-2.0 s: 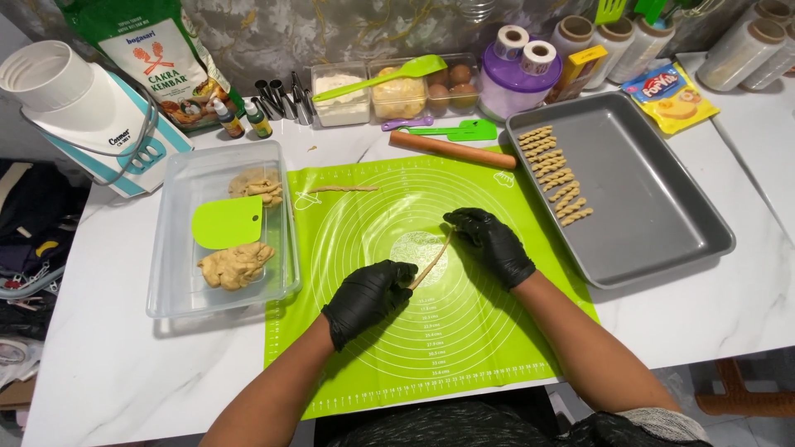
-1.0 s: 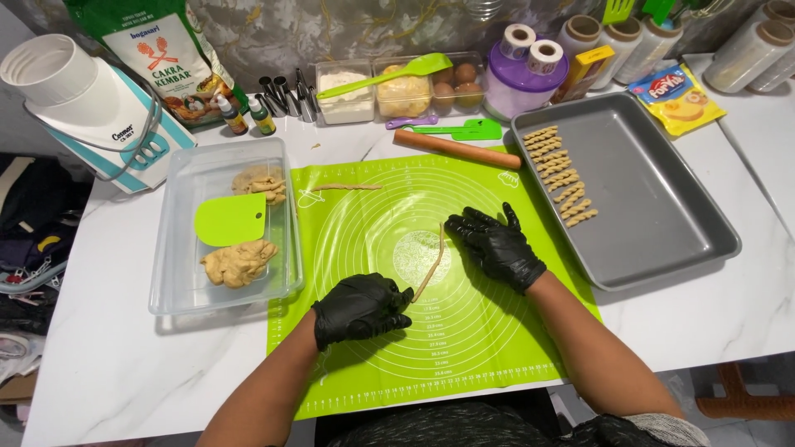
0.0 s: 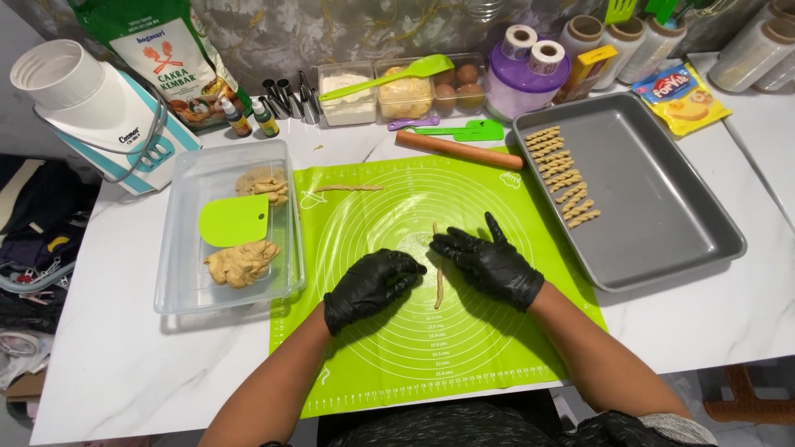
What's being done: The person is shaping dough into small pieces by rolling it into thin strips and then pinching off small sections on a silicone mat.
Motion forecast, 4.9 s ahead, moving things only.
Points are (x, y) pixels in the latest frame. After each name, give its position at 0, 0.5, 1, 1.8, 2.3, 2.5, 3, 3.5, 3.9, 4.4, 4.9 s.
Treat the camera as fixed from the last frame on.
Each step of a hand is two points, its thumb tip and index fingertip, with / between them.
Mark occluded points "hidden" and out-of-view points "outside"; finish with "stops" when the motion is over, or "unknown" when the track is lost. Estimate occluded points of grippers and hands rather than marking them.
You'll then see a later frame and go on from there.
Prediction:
thin dough strip: (439, 267) (443, 259) (454, 259) (459, 253) (434, 258) (431, 259) (438, 256) (441, 251) (439, 252) stops
left hand: (416, 281)/(421, 274) (429, 244)/(454, 224) (428, 246)/(445, 228) (432, 246)/(435, 239) (430, 261)/(433, 247) (430, 263)/(431, 252) (421, 256)/(430, 245) (420, 249)/(426, 239) (421, 251)/(426, 243) stops
right hand: (461, 269)/(431, 247) (430, 345)/(406, 309) (471, 345)/(445, 302) (474, 287)/(454, 282) (433, 264)/(441, 207) (427, 267)/(439, 202) (441, 234)/(426, 253) (432, 261)/(434, 243) (426, 261)/(425, 240) (431, 252)/(430, 238) (431, 253)/(431, 235)

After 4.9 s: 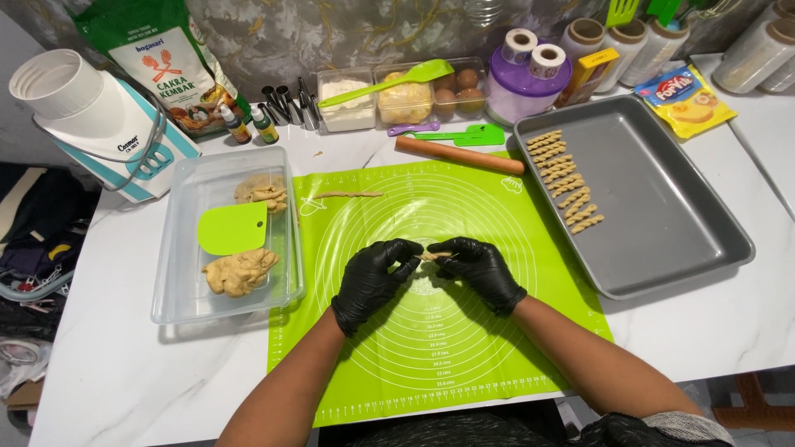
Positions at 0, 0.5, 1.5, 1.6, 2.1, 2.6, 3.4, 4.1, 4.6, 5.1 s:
thin dough strip: (434, 256) (433, 254) (432, 254) (431, 254) (432, 255) (429, 256) (430, 256) (472, 237) (585, 226) (590, 233)
left hand: (419, 259)/(419, 251) (417, 257)/(416, 249) (418, 254)/(418, 247) (416, 253)/(417, 247) (410, 258)/(418, 250) (410, 254)/(416, 251) (412, 259)/(417, 254) (411, 282)/(419, 259) stops
right hand: (430, 262)/(429, 244) (430, 259)/(430, 241) (434, 259)/(433, 242) (434, 258)/(433, 241) (435, 260)/(434, 242) (435, 258)/(433, 245) (438, 261)/(437, 244) (478, 234)/(477, 222) (607, 224)/(601, 200) (607, 237)/(603, 205)

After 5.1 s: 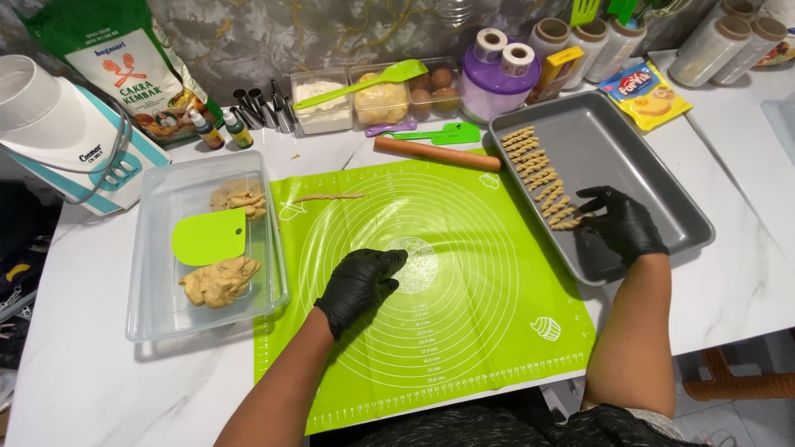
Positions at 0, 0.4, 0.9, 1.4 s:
left hand: (396, 286)/(405, 255) (397, 287)/(405, 255) (390, 267)/(395, 252) (330, 238)/(329, 208)
right hand: (584, 226)/(578, 195) (592, 215)/(591, 187) (471, 234)/(461, 221) (444, 256)/(437, 244)

